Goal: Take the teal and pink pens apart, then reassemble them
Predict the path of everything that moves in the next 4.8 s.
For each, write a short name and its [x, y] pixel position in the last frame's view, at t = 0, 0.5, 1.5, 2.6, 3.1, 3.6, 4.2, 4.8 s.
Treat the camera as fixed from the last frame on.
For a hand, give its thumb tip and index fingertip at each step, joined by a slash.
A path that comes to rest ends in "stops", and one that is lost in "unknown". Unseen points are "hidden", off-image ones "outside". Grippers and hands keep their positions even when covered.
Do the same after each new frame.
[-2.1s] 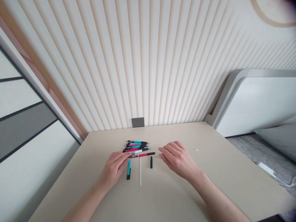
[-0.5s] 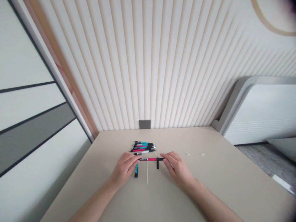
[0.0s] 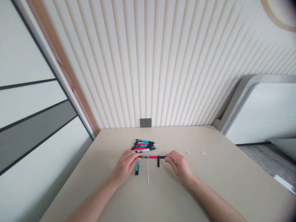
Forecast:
right hand: [167, 157]/[165, 161] [166, 157]/[165, 165] [165, 156]/[161, 156] [154, 158]/[155, 154] [154, 157]/[155, 155] [157, 159]/[157, 155] [157, 162]/[154, 159] [159, 165]/[158, 166]

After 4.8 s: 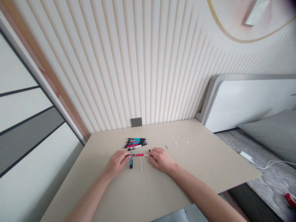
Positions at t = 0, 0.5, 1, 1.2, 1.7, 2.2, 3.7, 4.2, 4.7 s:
pink pen barrel: [138, 155] [136, 154] [131, 147] [133, 148] stops
black pen grip section: hidden hidden [161, 154] [161, 154] [153, 151] hidden [152, 148] stops
white ink refill: [147, 155] [150, 151] [155, 152] [155, 151] [157, 144] [155, 148] [143, 162] stops
left hand: [129, 157]/[131, 156] [129, 156]/[130, 155] [126, 152]/[127, 153] [128, 153]/[129, 153] stops
right hand: [150, 157]/[149, 159] [153, 154]/[152, 156] [156, 153]/[153, 154] [155, 152]/[152, 153] [156, 147]/[154, 146] [154, 150]/[151, 150] [146, 161]/[142, 162] [156, 154]/[154, 154] [153, 159]/[151, 156]

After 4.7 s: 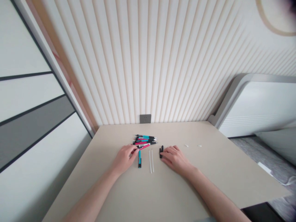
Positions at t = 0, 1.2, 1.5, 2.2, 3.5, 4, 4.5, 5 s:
right hand: [163, 159]/[161, 156] [164, 158]/[162, 158] [163, 158]/[162, 158] [165, 155]/[162, 155] [166, 156]/[161, 156] [165, 155]/[165, 156] [165, 155]/[162, 153] [165, 151]/[163, 149]

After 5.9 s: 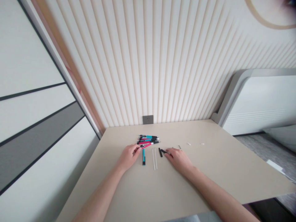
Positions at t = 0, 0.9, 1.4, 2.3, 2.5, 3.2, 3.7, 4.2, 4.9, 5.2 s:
right hand: [166, 153]/[166, 153] [163, 157]/[160, 157] [161, 159]/[158, 156] [165, 157]/[163, 156] [164, 158]/[160, 155] [165, 157]/[162, 155] [180, 140]/[178, 142] [182, 145]/[176, 142] [183, 144]/[177, 141] [182, 145]/[178, 145]

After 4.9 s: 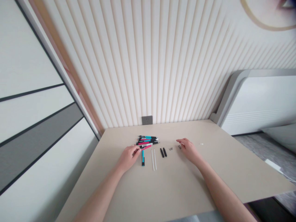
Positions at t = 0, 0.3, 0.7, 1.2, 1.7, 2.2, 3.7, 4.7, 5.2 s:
pink pen barrel: [146, 147] [146, 148] [146, 148] [145, 148] [147, 150] [149, 157] [146, 156] stops
left hand: [141, 150]/[141, 153] [141, 150]/[141, 153] [141, 150]/[141, 153] [141, 150]/[141, 153] [141, 153]/[142, 152] [142, 153]/[142, 152] [148, 161]/[149, 159] [147, 167]/[148, 157] [147, 166]/[148, 158]
right hand: [183, 144]/[176, 142] [181, 145]/[177, 145] [179, 147]/[177, 144] [178, 146]/[176, 144] [154, 153]/[150, 147] [150, 162]/[147, 161] [156, 152]/[152, 151] [157, 152]/[155, 147] [156, 153]/[153, 151]

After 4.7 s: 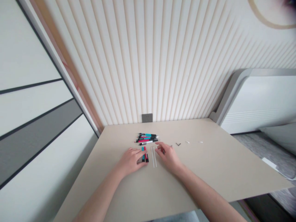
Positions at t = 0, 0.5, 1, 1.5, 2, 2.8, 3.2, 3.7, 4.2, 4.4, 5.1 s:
left hand: [147, 164]/[148, 154] [147, 163]/[148, 155] [145, 162]/[148, 155] [145, 161]/[148, 154] [145, 159]/[148, 154] [144, 158]/[148, 154] [142, 153]/[146, 150] [136, 149]/[144, 143] [138, 147]/[141, 144] stops
right hand: [157, 149]/[155, 145] [156, 151]/[153, 149] [185, 135]/[182, 135] [191, 139]/[189, 139] [188, 141]/[187, 140] [189, 141]/[187, 142] [201, 138]/[198, 136] [200, 141]/[196, 140] [192, 141]/[190, 140] [193, 141]/[190, 140] [162, 141]/[160, 146]

